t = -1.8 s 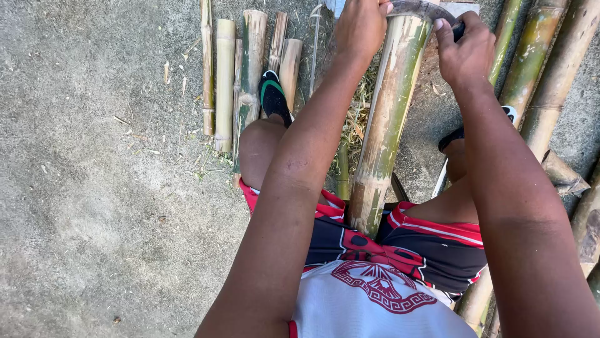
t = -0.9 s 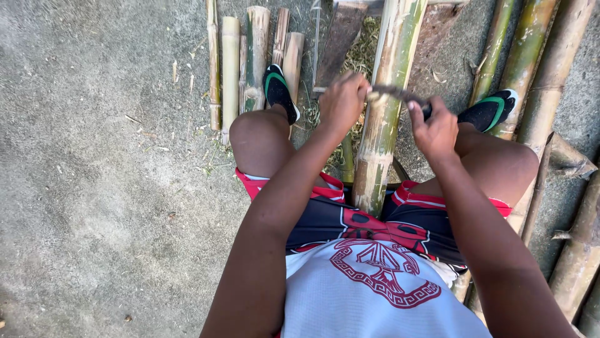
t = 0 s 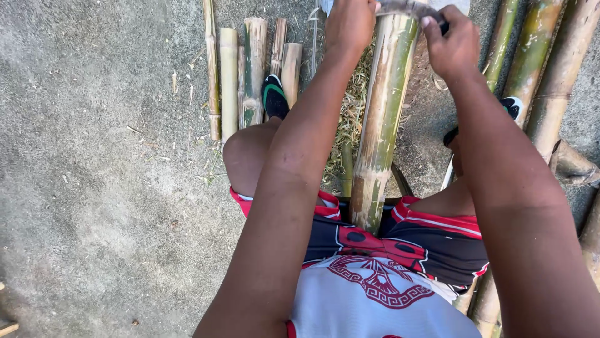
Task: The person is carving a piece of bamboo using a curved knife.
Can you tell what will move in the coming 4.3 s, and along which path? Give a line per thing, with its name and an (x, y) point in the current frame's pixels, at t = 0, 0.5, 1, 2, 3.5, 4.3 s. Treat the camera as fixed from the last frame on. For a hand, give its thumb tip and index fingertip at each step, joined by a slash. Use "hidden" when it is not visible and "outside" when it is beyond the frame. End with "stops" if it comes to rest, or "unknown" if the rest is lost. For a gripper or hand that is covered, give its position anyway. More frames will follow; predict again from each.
curved knife with black handle: (417, 9) (414, 65) (393, 153) (408, 54) (409, 52) (393, 144)
left hand: (376, 5)/(370, 8) (375, 56)/(370, 62) (359, 150)/(358, 151) (371, 46)/(366, 52) (373, 42)/(367, 46) (355, 141)/(354, 145)
right hand: (427, 21)/(434, 26) (427, 76)/(430, 84) (404, 164)/(406, 164) (418, 64)/(425, 69) (417, 61)/(421, 72) (403, 148)/(405, 149)

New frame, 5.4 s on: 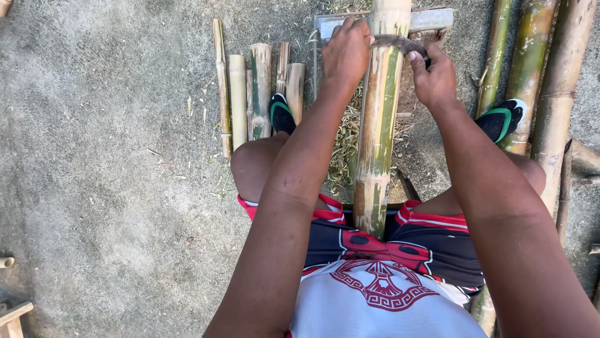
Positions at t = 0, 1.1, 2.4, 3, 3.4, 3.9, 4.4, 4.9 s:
curved knife with black handle: (403, 44) (404, 108) (397, 201) (400, 151) (407, 53) (408, 91) (402, 171) (399, 214)
left hand: (372, 40)/(365, 40) (370, 105)/(363, 105) (366, 199)/(358, 198) (367, 150)/(363, 151) (371, 49)/(365, 51) (371, 88)/(366, 88) (371, 165)/(363, 164) (364, 212)/(360, 211)
right hand: (412, 54)/(417, 65) (411, 117)/(418, 118) (406, 207)/(412, 205) (413, 158)/(419, 156) (418, 62)/(426, 64) (416, 99)/(427, 109) (413, 179)/(425, 181) (408, 222)/(418, 219)

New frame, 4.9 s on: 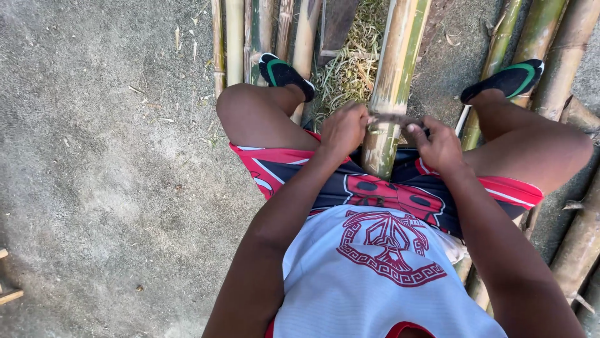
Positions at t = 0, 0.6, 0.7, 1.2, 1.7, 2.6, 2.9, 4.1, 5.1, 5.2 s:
curved knife with black handle: (400, 120) outside outside outside outside (400, 83) (396, 113) (402, 86) (406, 37) (409, 5)
left hand: (367, 120)/(362, 119) outside outside outside outside (369, 78)/(361, 79) (367, 110)/(358, 112) (371, 81)/(364, 82) (370, 30)/(367, 33) outside
right hand: (408, 128)/(417, 128) outside outside outside outside (411, 92)/(424, 97) (408, 122)/(419, 127) (412, 94)/(421, 99) (415, 47)/(417, 47) (418, 17)/(423, 22)

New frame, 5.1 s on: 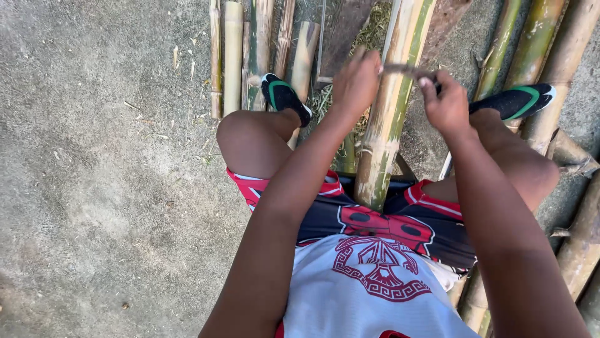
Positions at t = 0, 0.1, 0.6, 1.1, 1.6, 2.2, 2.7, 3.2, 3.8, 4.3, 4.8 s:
curved knife with black handle: (413, 72) (416, 41) outside (417, 3) outside (417, 29) (411, 97) (398, 159) (406, 113) (391, 165) (408, 92)
left hand: (378, 64)/(374, 67) (382, 33)/(379, 33) outside outside outside (387, 18)/(384, 13) (383, 88)/(376, 88) (369, 157)/(364, 156) (374, 108)/(369, 108) (362, 166)/(356, 165) (379, 85)/(376, 84)
right hand: (422, 82)/(424, 81) (425, 53)/(430, 57) outside (427, 12)/(430, 28) outside/(435, 2) (426, 41)/(433, 48) (420, 104)/(425, 106) (406, 166)/(408, 164) (415, 120)/(422, 126) (402, 171)/(407, 169) (416, 102)/(415, 106)

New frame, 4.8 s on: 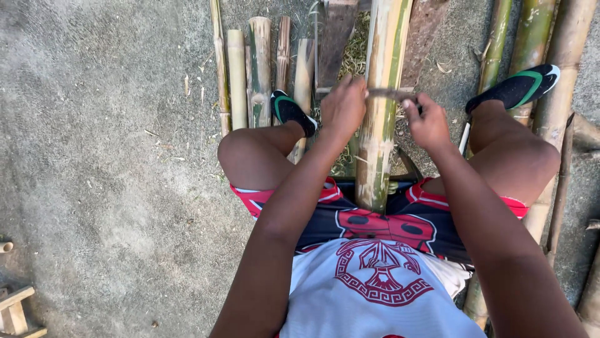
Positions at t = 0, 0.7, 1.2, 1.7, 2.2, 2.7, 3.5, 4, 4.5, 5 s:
curved knife with black handle: (396, 95) outside (398, 34) (398, 120) (394, 142) (461, 92) (401, 38) outside (405, 22) (402, 82)
thick, partly shaved bamboo pole: (380, 106) (380, 106) (380, 106) (380, 106) (380, 106) (380, 105) (392, 107) stops
right hand: (405, 104)/(406, 108) outside/(420, 3) (412, 45)/(411, 49) (409, 126)/(413, 130) (404, 152)/(407, 155) (464, 109)/(449, 118) (413, 47)/(417, 57) outside (418, 29)/(428, 39) (415, 89)/(426, 99)

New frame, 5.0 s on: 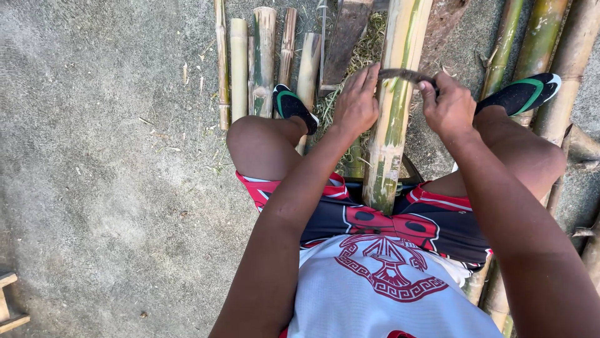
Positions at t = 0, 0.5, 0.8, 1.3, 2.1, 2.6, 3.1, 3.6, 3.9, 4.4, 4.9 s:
curved knife with black handle: (410, 76) (403, 149) (397, 163) (406, 94) (396, 159) (411, 62) outside (412, 22) (408, 67) outside (421, 21)
left hand: (368, 97)/(373, 62) (365, 167)/(367, 136) (365, 185)/(361, 153) (363, 112)/(370, 79) (361, 178)/(363, 146) (370, 82)/(378, 45) (370, 3)/outside (363, 52)/(376, 8) (362, 97)/(367, 54) (379, 7)/outside (370, 50)/(383, 2)
right hand: (423, 83)/(431, 94) (414, 155)/(425, 160) (410, 170)/(419, 170) (415, 100)/(427, 107) (407, 163)/(417, 166) (423, 70)/(430, 76) outside (425, 28)/(431, 37) (419, 71)/(426, 79) outside/(445, 3) (431, 28)/(436, 41)

